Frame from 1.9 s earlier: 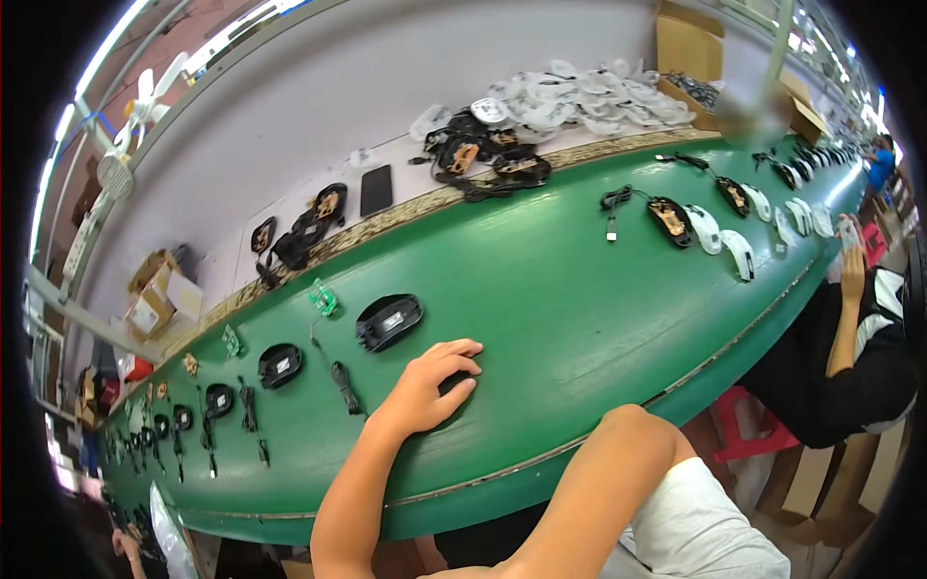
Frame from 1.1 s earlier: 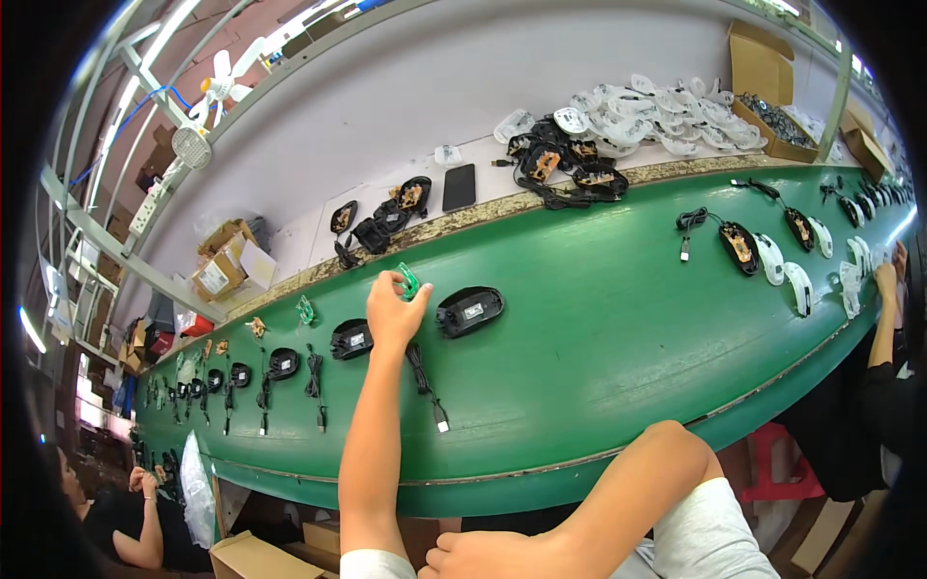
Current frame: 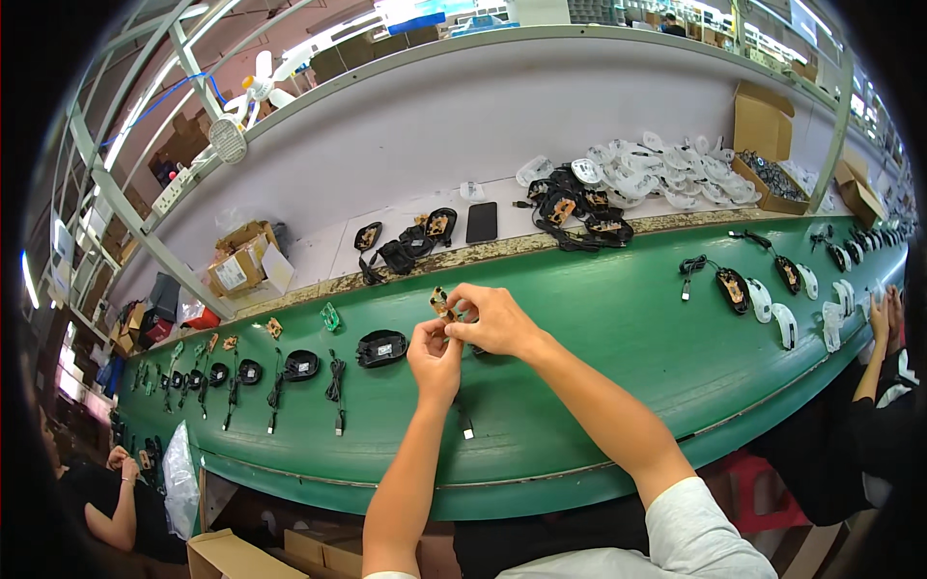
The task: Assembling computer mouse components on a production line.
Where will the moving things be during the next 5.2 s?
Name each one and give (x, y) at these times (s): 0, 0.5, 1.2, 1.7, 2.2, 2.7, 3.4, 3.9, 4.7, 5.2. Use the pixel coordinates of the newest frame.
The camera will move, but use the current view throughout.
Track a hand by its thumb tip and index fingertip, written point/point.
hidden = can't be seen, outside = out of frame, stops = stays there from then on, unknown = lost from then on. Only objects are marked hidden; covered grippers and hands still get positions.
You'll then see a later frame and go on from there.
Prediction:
mouse circuit board with USB cable: (442, 304) (466, 309) (537, 340) (532, 339) (531, 349) (536, 345) (548, 342) (557, 340) (570, 334) (562, 342)
black mouse bottom shell: (497, 332) (493, 333) (529, 350) (529, 350) (529, 350) (529, 350) (529, 350) (529, 350) (529, 350) (547, 346)
left hand: (459, 333)/(446, 322) (484, 357)/(459, 308) (485, 366)/(489, 358) (490, 364)/(491, 361) (493, 365)/(494, 365) (500, 360)/(500, 360) (508, 356)/(511, 356) (512, 356)/(515, 350) (536, 363)/(538, 330) (537, 371)/(532, 331)
right hand: (452, 330)/(452, 311) (482, 328)/(476, 315) (549, 344)/(540, 336) (544, 352)/(539, 343) (546, 360)/(540, 352) (550, 358)/(544, 348) (562, 353)/(554, 346) (569, 352)/(561, 344) stops

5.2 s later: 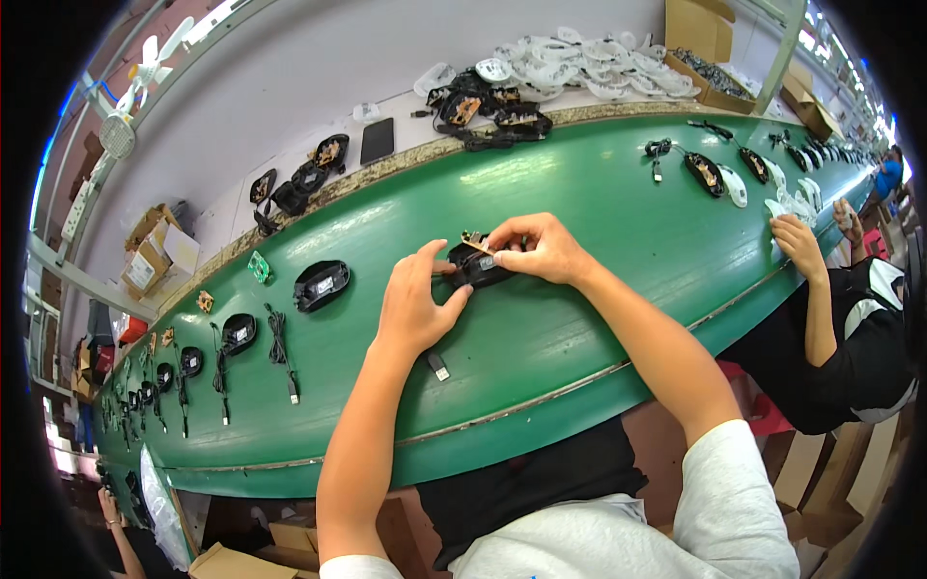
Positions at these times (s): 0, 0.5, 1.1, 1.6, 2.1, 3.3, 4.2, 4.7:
mouse circuit board with USB cable: (479, 243) (480, 242) (474, 245) (494, 268) (496, 270) (514, 262) (522, 264) (615, 199)
black mouse bottom shell: (479, 265) (482, 275) (492, 279) (499, 278) (498, 277) (506, 288) (513, 275) (616, 201)
left hand: (458, 288)/(442, 238) (474, 295)/(453, 235) (475, 301)/(444, 236) (481, 300)/(459, 240) (490, 298)/(487, 253) (506, 290)/(508, 265) (508, 292)/(511, 255) (454, 286)/(449, 249)
right hand: (499, 255)/(488, 247) (504, 256)/(492, 245) (501, 264)/(489, 249) (518, 270)/(505, 260) (523, 271)/(521, 269) (555, 260)/(536, 258) (547, 276)/(533, 259) (615, 218)/(623, 212)

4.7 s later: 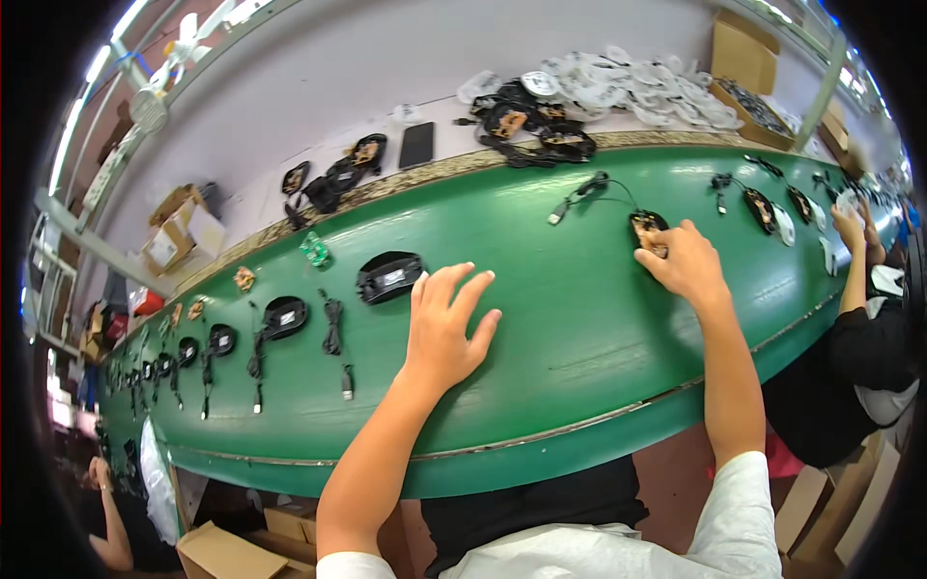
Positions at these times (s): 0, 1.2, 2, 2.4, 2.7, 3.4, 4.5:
mouse circuit board with USB cable: (650, 237) (696, 224) stops
black mouse bottom shell: (650, 237) (696, 226) stops
mouse circuit board with USB cable: (314, 250) (349, 270) (377, 252) (413, 283) (437, 284) (482, 257) (483, 261)
black mouse bottom shell: (390, 276) (390, 276) (390, 276) (408, 289) (432, 280) (468, 294) (481, 282)
left hand: (482, 312)/(481, 275) (329, 313)/(322, 305) (364, 319)/(319, 286) (397, 330)/(357, 264) (410, 317)/(374, 252) (405, 323)/(401, 293) (413, 285)/(417, 283)
right hand: (648, 257)/(656, 251) (507, 306)/(502, 292) (350, 306)/(351, 260) (394, 335)/(381, 288) (428, 336)/(410, 289) (472, 295)/(454, 257) (486, 293)/(475, 254)

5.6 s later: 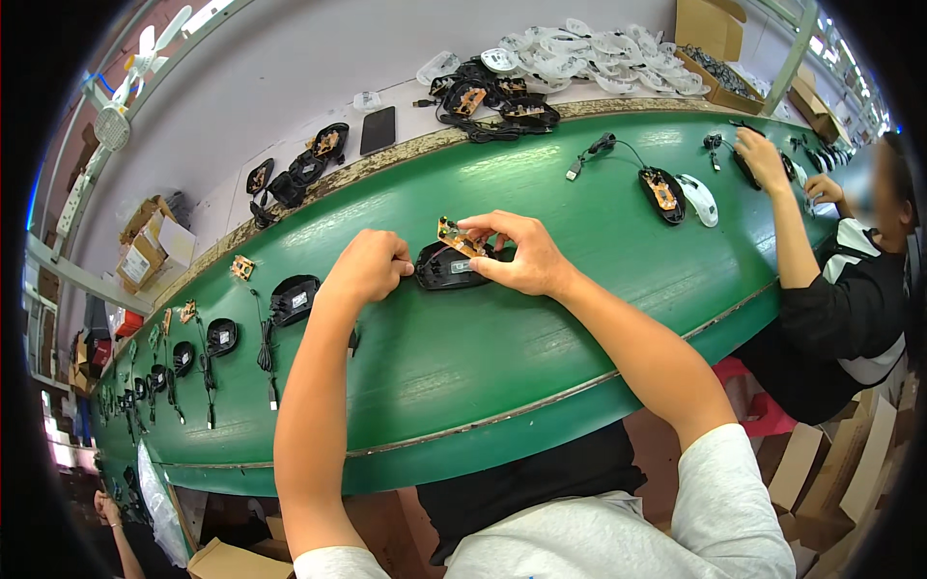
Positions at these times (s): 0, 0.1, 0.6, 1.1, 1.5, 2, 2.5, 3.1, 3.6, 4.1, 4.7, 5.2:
mouse circuit board with USB cable: (462, 240) (464, 239) (476, 237) (482, 235) (497, 228) (509, 216) (507, 223) (494, 255) (488, 263) (499, 257) (493, 272) (494, 272)
black mouse bottom shell: (452, 266) (452, 266) (452, 266) (452, 266) (452, 266) (464, 254) (466, 265) (488, 273) (485, 274) (489, 267) (483, 299) (488, 300)
left hand: (400, 270)/(399, 270) (401, 270)/(399, 270) (412, 261)/(413, 261) (421, 255)/(422, 255) (432, 260)/(443, 232) (458, 270)/(452, 223) (482, 277)/(469, 225) (480, 293)/(463, 267) (486, 290)/(466, 251) (499, 283)/(503, 255) (488, 303)/(483, 280) (488, 302)/(485, 277)
right hand: (479, 264)/(463, 228) (481, 265)/(465, 228) (494, 261)/(478, 225) (501, 255)/(485, 221) (513, 249)/(498, 215) (525, 240)/(510, 206) (527, 245)/(511, 213) (521, 264)/(503, 247) (518, 267)/(500, 261) (534, 263)/(515, 261) (532, 273)/(512, 266) (537, 271)/(518, 265)

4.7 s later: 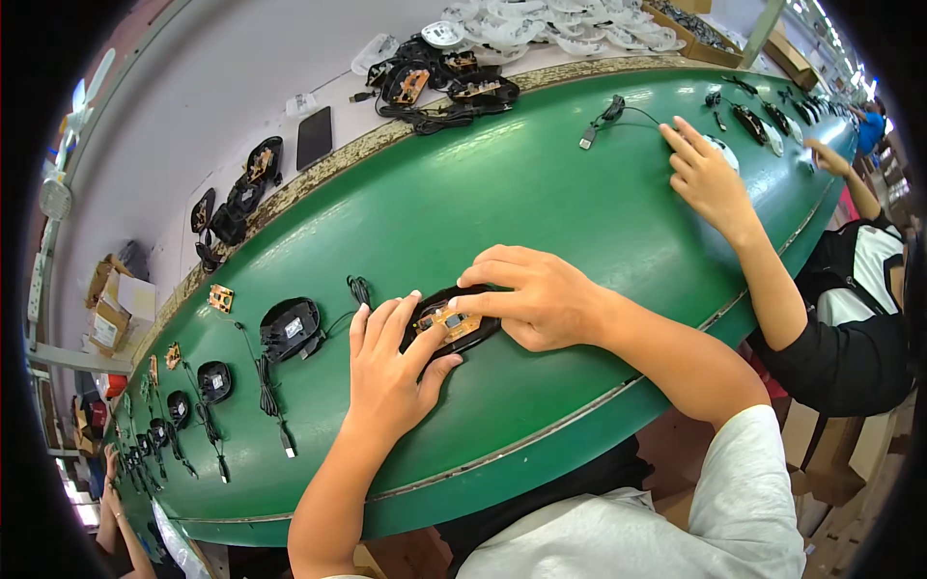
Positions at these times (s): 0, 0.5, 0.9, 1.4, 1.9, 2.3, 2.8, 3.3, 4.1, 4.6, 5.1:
mouse circuit board with USB cable: (450, 320) (448, 308) (463, 310) (491, 300) (507, 296) (522, 304) (528, 303) (571, 245) (622, 292) (690, 363) (690, 363)
black mouse bottom shell: (453, 321) (455, 317) (462, 314) (481, 308) (493, 303) (505, 305) (508, 303) (570, 252) (672, 276) stops
mouse circuit board with USB cable: (220, 298) (220, 298) (220, 298) (220, 298) (220, 298) (220, 298) (220, 298) (220, 298) (222, 298) (244, 391) (335, 478)
left hand: (451, 356)/(441, 330) (451, 353)/(442, 325) (454, 352)/(447, 325) (469, 348)/(465, 322) (476, 341)/(470, 316) (481, 343)/(475, 312) (487, 345)/(483, 303) (365, 346)/(353, 318) (236, 302)/(204, 279) (274, 422)/(179, 369) (340, 508)/(246, 374)
right hand: (500, 313)/(473, 311) (506, 308)/(481, 307) (520, 306)/(495, 306) (526, 316)/(504, 316) (531, 300)/(511, 299) (538, 297)/(511, 295) (529, 313)/(498, 305) (573, 265)/(580, 243) (595, 203)/(603, 176) (517, 311)/(495, 303) (359, 477)/(323, 490)

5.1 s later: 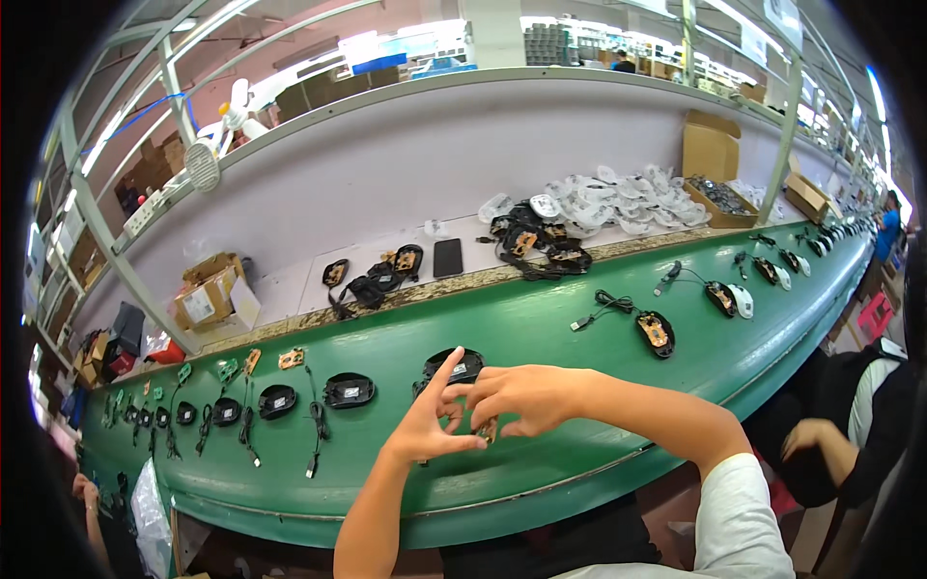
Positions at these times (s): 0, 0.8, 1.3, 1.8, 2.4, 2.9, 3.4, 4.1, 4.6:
mouse circuit board with USB cable: (488, 426) (482, 389) (502, 346) (489, 350) (488, 350) (491, 352) (493, 351) (492, 353) (503, 349)
black mouse bottom shell: (453, 368) (453, 368) (453, 368) (453, 368) (453, 368) (453, 368) (453, 368) (453, 368) (505, 350)
left hand: (482, 447)/(460, 351) (473, 413)/(482, 377) (443, 381)/(444, 374) (446, 367)/(445, 363) (447, 367)/(446, 367) (451, 370)/(451, 369) (451, 368)/(452, 368) (453, 371)/(453, 370) (466, 368)/(471, 339)
right hand: (505, 427)/(485, 425) (507, 400)/(496, 386) (515, 360)/(511, 351) (504, 368)/(499, 353) stops

